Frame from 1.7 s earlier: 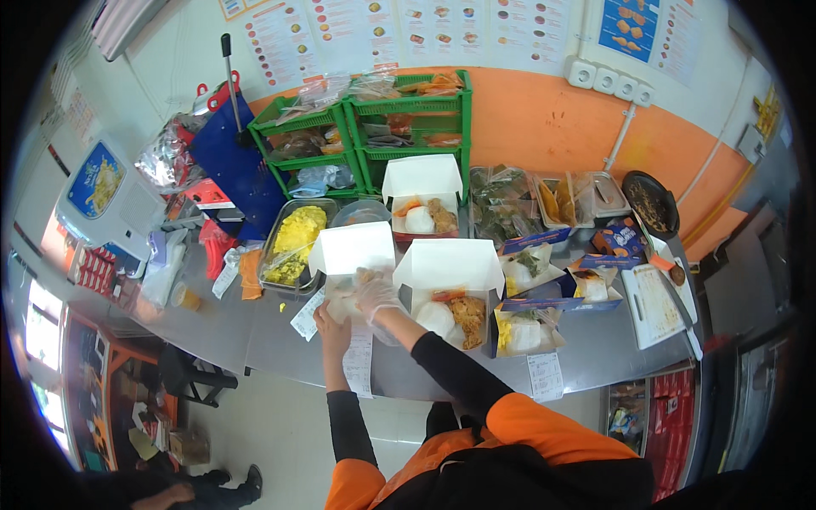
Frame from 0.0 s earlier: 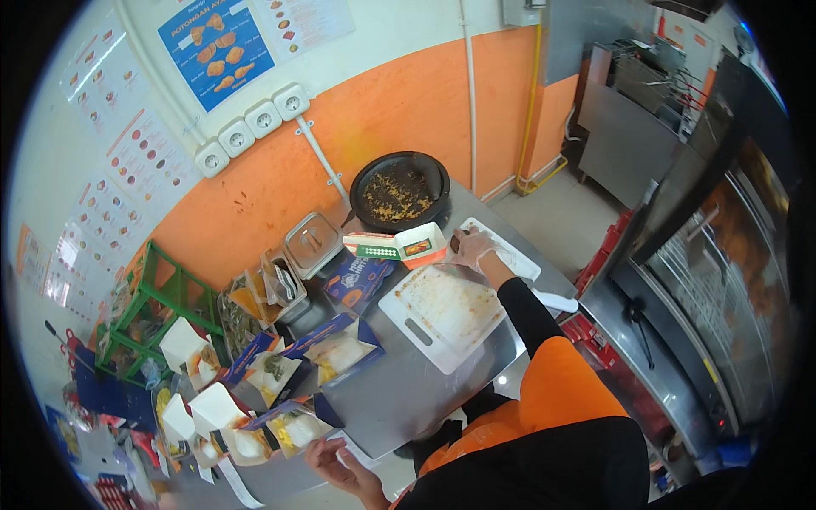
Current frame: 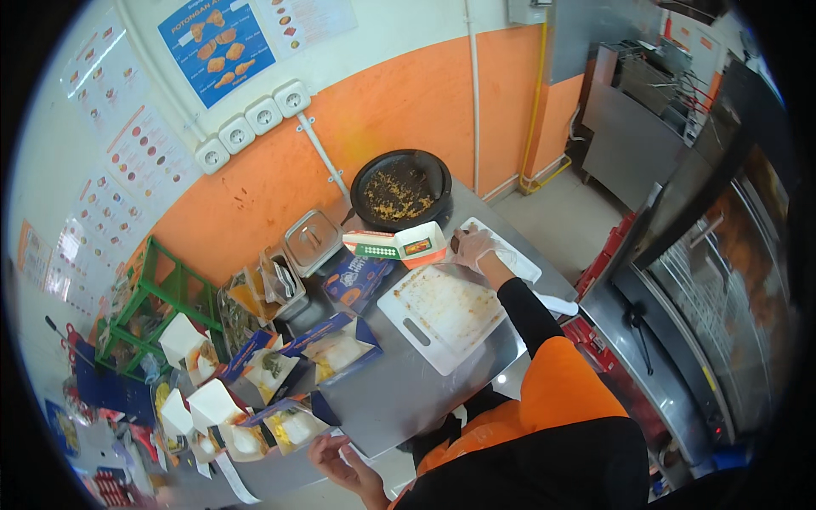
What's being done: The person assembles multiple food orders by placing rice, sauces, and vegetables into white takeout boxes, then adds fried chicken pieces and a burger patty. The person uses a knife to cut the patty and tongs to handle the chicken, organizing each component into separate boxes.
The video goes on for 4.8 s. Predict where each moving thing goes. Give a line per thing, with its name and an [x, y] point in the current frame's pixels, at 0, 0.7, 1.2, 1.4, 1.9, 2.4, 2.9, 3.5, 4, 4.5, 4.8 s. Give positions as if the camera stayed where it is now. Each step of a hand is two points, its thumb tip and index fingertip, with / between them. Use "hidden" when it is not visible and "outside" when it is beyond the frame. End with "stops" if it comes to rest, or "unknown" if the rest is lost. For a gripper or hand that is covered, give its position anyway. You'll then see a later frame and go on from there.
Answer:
round brown burger patty: [459, 241] [452, 304] stops
large knife with white handle: [535, 298] [535, 298] [535, 298] [535, 298] [535, 298] hidden hidden [492, 279] [493, 280] [479, 303] [479, 296]
white, green and orange paper carton: [398, 245] [398, 245] [399, 243] [399, 247] [393, 182] [391, 192] stops
blue takeout box with rice and egg: [356, 279] [356, 279] [356, 279] [356, 279] [363, 272] [368, 270] [365, 257] [366, 270] stops
left hand: [341, 449]/[318, 439] [414, 387]/[404, 375] [423, 348]/[417, 337] [406, 331]/[398, 319] [375, 292]/[351, 262] [375, 282]/[360, 262] [349, 259]/[337, 252] [405, 300]/[397, 295] [404, 301]/[396, 293] [423, 287]/[410, 270] [422, 280]/[410, 265]
right hand: [453, 258]/[459, 232] [455, 316]/[437, 297] [436, 239]/[448, 241] [452, 239]/[458, 240] [431, 196]/[434, 209] [409, 252]/[410, 247] [423, 267]/[422, 264] [526, 298]/[522, 272] [527, 292]/[522, 279] [504, 301]/[482, 301] [509, 294]/[488, 293]

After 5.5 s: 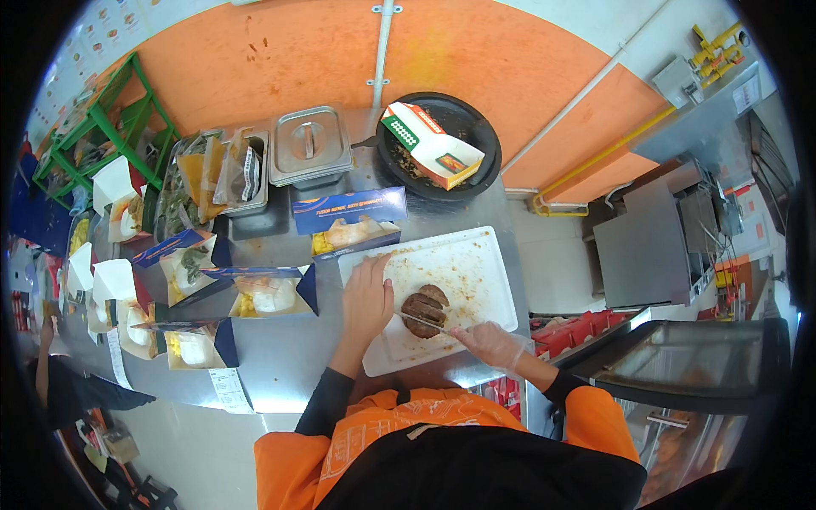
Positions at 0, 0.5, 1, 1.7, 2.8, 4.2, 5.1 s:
round brown burger patty: [425, 312] [425, 312] [425, 312] [425, 312] [418, 306] hidden [364, 202]
large knife with white handle: [439, 328] [443, 317] [485, 289] [478, 298] stops
blue takeout box with rice and egg: [352, 223] [352, 223] [352, 223] [352, 223] [352, 223] [336, 192] [359, 202]
left hand: [387, 282]/[386, 254] [388, 281]/[376, 250] [368, 320]/[349, 295] [359, 327]/[337, 303] [370, 267]/[372, 251] [342, 197]/[340, 186] [359, 259]/[360, 251]
right hand: [462, 339]/[444, 325] [465, 333]/[463, 325] [486, 324]/[502, 328] [455, 361]/[464, 354] [416, 317]/[417, 298] [354, 198]/[357, 192] [369, 211]/[374, 196]

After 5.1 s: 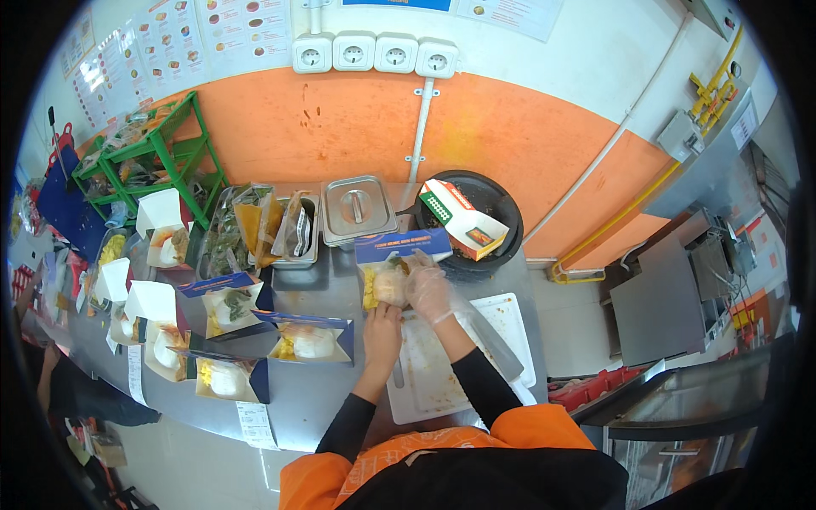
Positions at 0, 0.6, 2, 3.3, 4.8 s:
round brown burger patty: [403, 268] [427, 284] [435, 295] hidden hidden
white, green and orange paper carton: [462, 219] [462, 219] [462, 219] [298, 281] [455, 207]
blue takeout box with rice and egg: [400, 268] [404, 271] [418, 282] hidden [405, 278]
left hand: [396, 318]/[397, 311] [360, 267]/[349, 246] [373, 296]/[368, 266] [392, 291]/[376, 278] [378, 260]/[367, 277]
right hand: [407, 277]/[412, 263] [439, 265]/[451, 255] [457, 283]/[453, 262] [395, 346]/[397, 334] [430, 262]/[435, 270]

